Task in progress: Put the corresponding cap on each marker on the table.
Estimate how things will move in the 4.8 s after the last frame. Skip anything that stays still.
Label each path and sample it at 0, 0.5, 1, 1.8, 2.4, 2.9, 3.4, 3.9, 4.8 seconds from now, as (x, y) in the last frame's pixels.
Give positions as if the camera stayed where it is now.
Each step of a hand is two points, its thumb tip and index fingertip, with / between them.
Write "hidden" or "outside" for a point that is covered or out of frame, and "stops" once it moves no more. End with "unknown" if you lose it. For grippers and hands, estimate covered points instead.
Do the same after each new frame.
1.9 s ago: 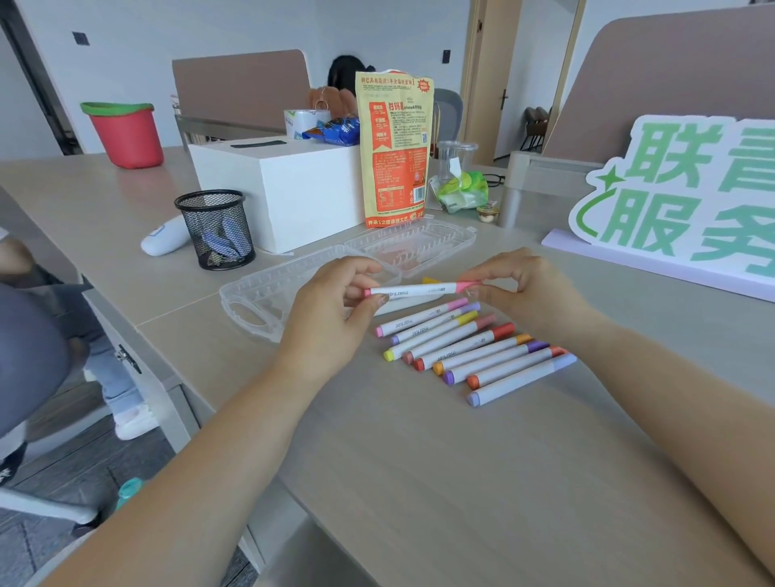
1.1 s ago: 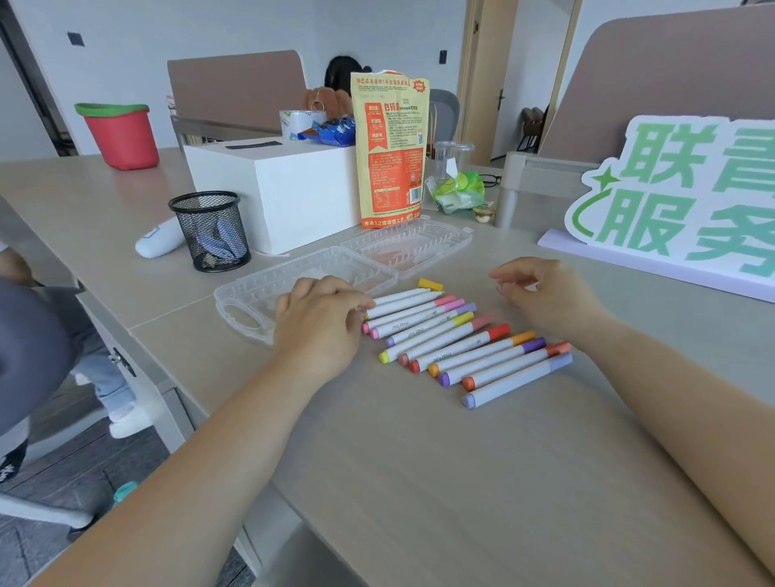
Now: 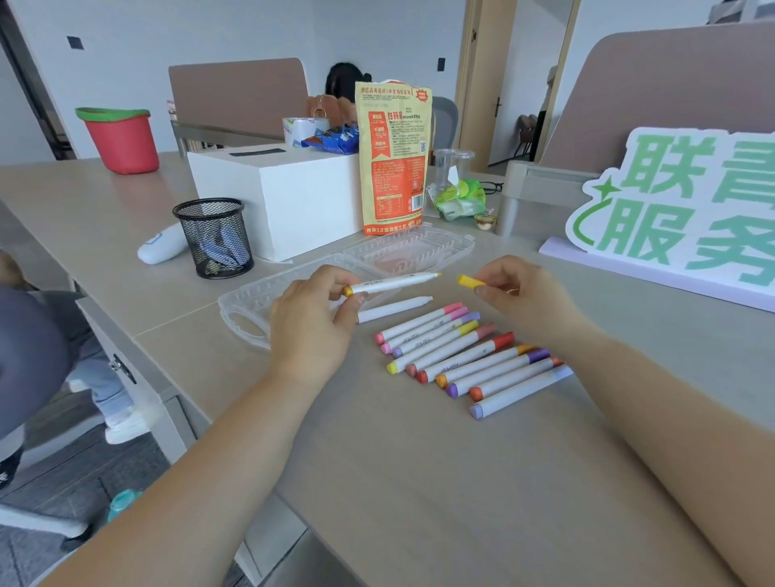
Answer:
yellow marker: (390, 284) (399, 288) (402, 291) (409, 317) stops
yellow marker cap: (471, 283) (471, 279) (455, 286) (441, 303) stops
orange marker: (390, 310) (390, 310) (390, 310) (390, 310) (398, 308) (414, 268) (418, 282) (421, 288) (402, 307)
orange marker cap: hidden hidden hidden (523, 308) (522, 294) (505, 278) (485, 267) (472, 280) (430, 296)
left hand: (358, 292)/(358, 283) (365, 294)/(366, 286) (365, 292)/(371, 288) (368, 297)/(368, 299) (383, 306)/(374, 299) (389, 280)/(390, 277) (391, 288)/(394, 281) (398, 291)/(401, 283) (381, 294)/(378, 298)
right hand: (478, 284)/(474, 280) (480, 281)/(476, 276) (464, 283)/(455, 281) (527, 290)/(527, 286) (524, 294)/(532, 297) (505, 276)/(519, 274) (483, 266)/(477, 260) (468, 277)/(462, 277) (481, 274)/(470, 267)

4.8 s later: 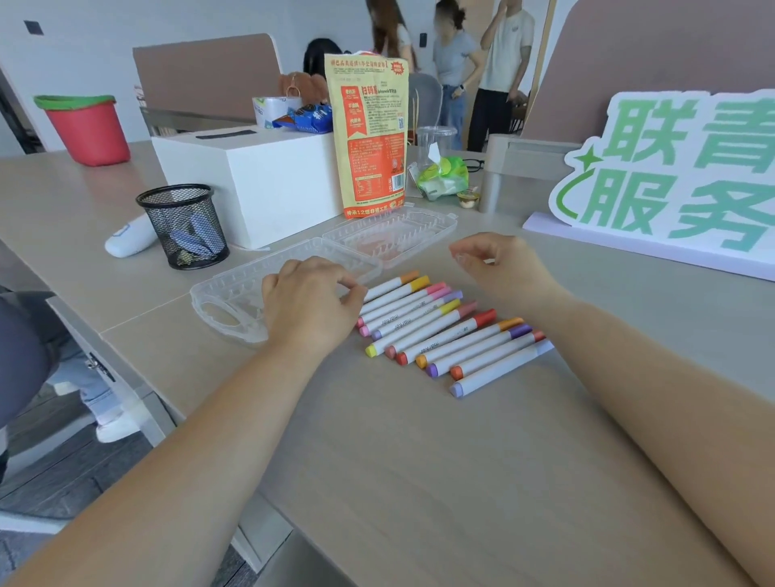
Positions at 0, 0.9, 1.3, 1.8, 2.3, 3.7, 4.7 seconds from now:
left hand: (359, 276)/(356, 281) outside outside outside outside outside outside
right hand: (461, 251)/(450, 245) outside unknown

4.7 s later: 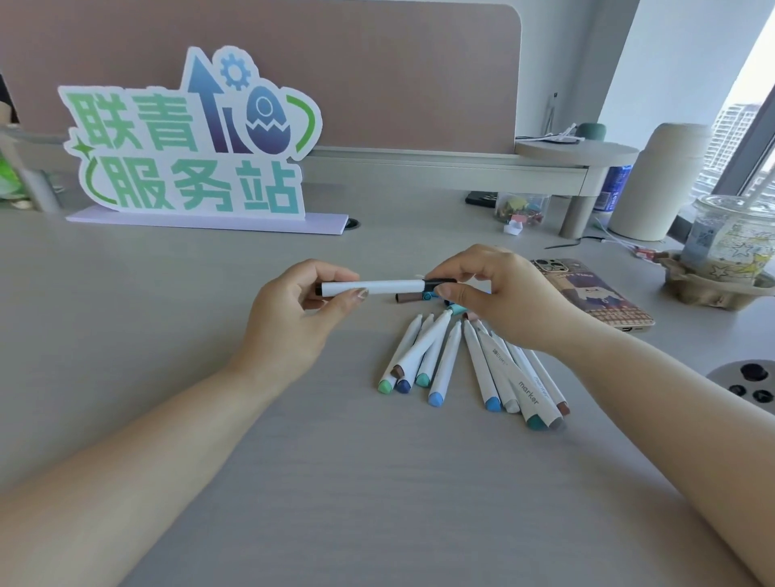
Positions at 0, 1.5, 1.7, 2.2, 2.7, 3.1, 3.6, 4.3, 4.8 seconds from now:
black marker: (372, 288) hidden hidden (348, 317) stops
black marker cap: (440, 284) (396, 306) stops
brown marker: (421, 344) (427, 339) (433, 344) (359, 271) (366, 270) (374, 277) (379, 285) (376, 299) (369, 325)
brown marker cap: (408, 298) (408, 298) (408, 298) (406, 296) (449, 276) (456, 277) (444, 281) (437, 293) (410, 309)
left hand: (363, 287)/(358, 279) (431, 363)/(410, 348) (410, 350)/(400, 355) (336, 276)/(329, 275) (341, 281)/(336, 275) (347, 288)/(345, 278) (357, 291)/(354, 282) (358, 304)/(350, 306) (363, 330)/(349, 324)
right hand: (439, 284)/(421, 279) (475, 292)/(464, 293) (469, 292)/(457, 293) (414, 290)/(404, 280) (454, 282)/(449, 278) (463, 282)/(454, 274) (447, 282)/(431, 274) (440, 293)/(423, 284) (504, 271)/(487, 267)

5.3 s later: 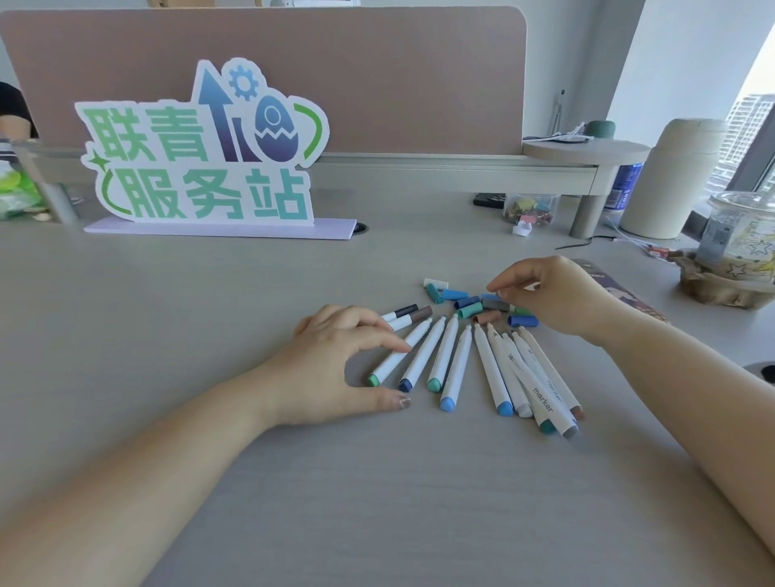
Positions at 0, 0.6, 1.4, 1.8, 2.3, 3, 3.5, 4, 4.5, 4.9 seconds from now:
green marker: (401, 351) (395, 345) (392, 330) (402, 310) (394, 293) (388, 294) (393, 311) (385, 338) (373, 345) (373, 345)
green marker cap: (523, 311) (523, 311) (518, 308) (470, 283) (473, 283) (456, 287) (454, 300) (421, 322) stops
dark blue marker: (423, 355) (423, 355) (423, 355) (423, 355) (423, 355) (423, 355) (423, 355) (423, 355) (422, 345) (415, 307)
left hand: (410, 402)/(418, 349) (400, 383)/(408, 340) (377, 331)/(372, 330) (385, 313)/(381, 309) (374, 302)/(370, 294) (378, 298)/(370, 291) (387, 315)/(371, 315) (397, 340)/(377, 339) (410, 363)/(395, 356) (381, 310)/(377, 310)
right hand: (503, 287)/(488, 289) (522, 269)/(512, 269) (519, 311)/(520, 310) (475, 287)/(468, 281) (469, 292)/(461, 280) (451, 291)/(442, 287) (450, 300)/(439, 294) (496, 271)/(486, 274) (473, 295)/(455, 297) (478, 301)/(457, 300)

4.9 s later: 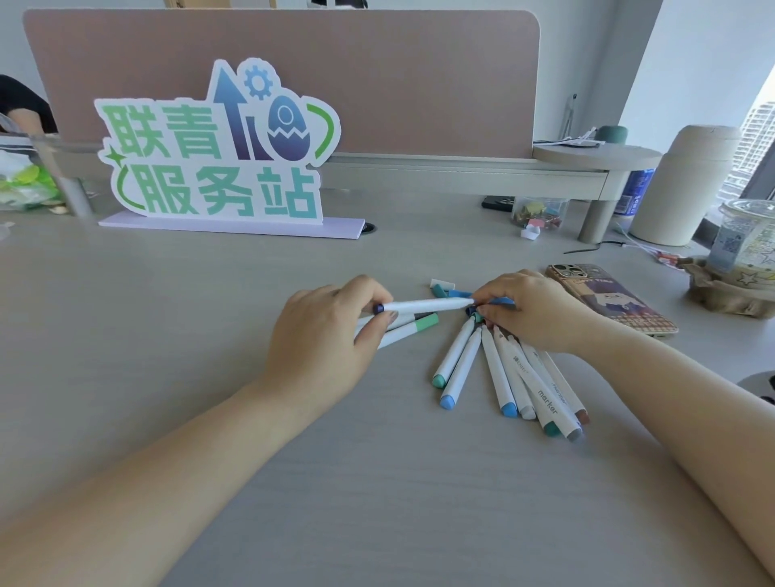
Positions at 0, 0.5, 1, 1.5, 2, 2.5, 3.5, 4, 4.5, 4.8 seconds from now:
dark blue marker: (423, 306) (421, 301) (404, 289) (406, 289) (401, 289) (409, 295) (397, 338) stops
dark blue marker cap: (472, 310) (480, 307) (473, 285) (470, 280) (462, 285) (469, 291) (446, 323) stops
mint green marker: (454, 352) (454, 352) (454, 352) (454, 352) (454, 352) (454, 352) (454, 352) (434, 344) (417, 315) (411, 299)
left hand: (388, 309)/(384, 308) (394, 307)/(388, 303) (371, 297)/(366, 292) (373, 300)/(371, 291) (369, 293)/(370, 285) (382, 300)/(379, 295) (441, 375)/(464, 360) (416, 360)/(419, 344) (385, 320)/(379, 320) (381, 309)/(375, 303)
right hand: (484, 303)/(463, 301) (484, 307)/(472, 304) (480, 294)/(472, 280) (475, 277)/(462, 272) (467, 285)/(453, 276) (474, 279)/(459, 283) (503, 274)/(489, 276) (479, 310)/(474, 310) (483, 316)/(471, 314) (482, 316)/(480, 316)

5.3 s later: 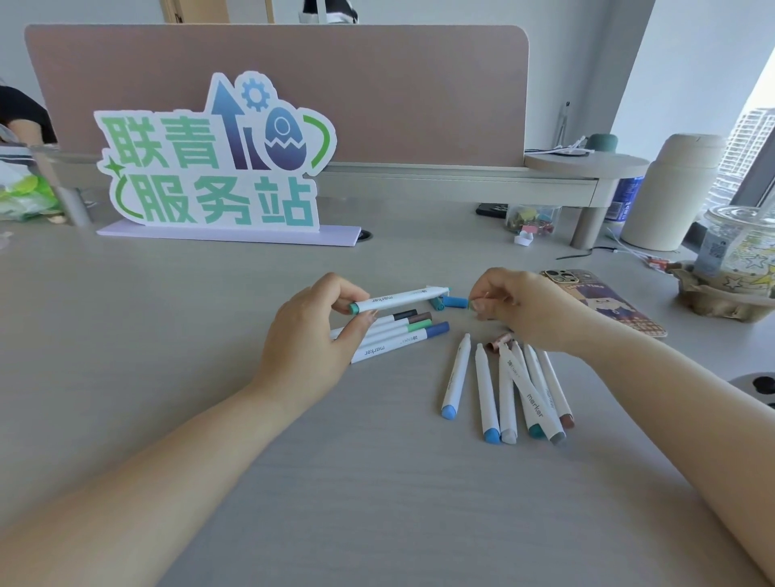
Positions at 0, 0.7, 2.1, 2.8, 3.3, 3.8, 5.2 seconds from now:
mint green marker: (398, 299) (398, 295) (402, 340) (415, 341) (427, 342) stops
mint green marker cap: (473, 316) (467, 291) (456, 333) (449, 334) stops
light blue marker: (457, 376) (457, 376) (457, 376) (455, 370) (446, 359) (429, 326) (400, 295)
light blue marker cap: (495, 307) (495, 307) (495, 307) (495, 307) (495, 307) (495, 306) (485, 284)
left hand: (370, 309)/(366, 304) (366, 302)/(366, 297) (391, 342)/(371, 341) (448, 407)/(466, 382) (432, 372)/(428, 354) (397, 334)/(398, 335) (372, 309)/(374, 303)
right hand: (474, 302)/(468, 303) (463, 298)/(452, 292) (471, 309)/(453, 300) (514, 333)/(515, 327) (504, 293)/(498, 295) (492, 310)/(495, 302) (475, 293)/(471, 285)

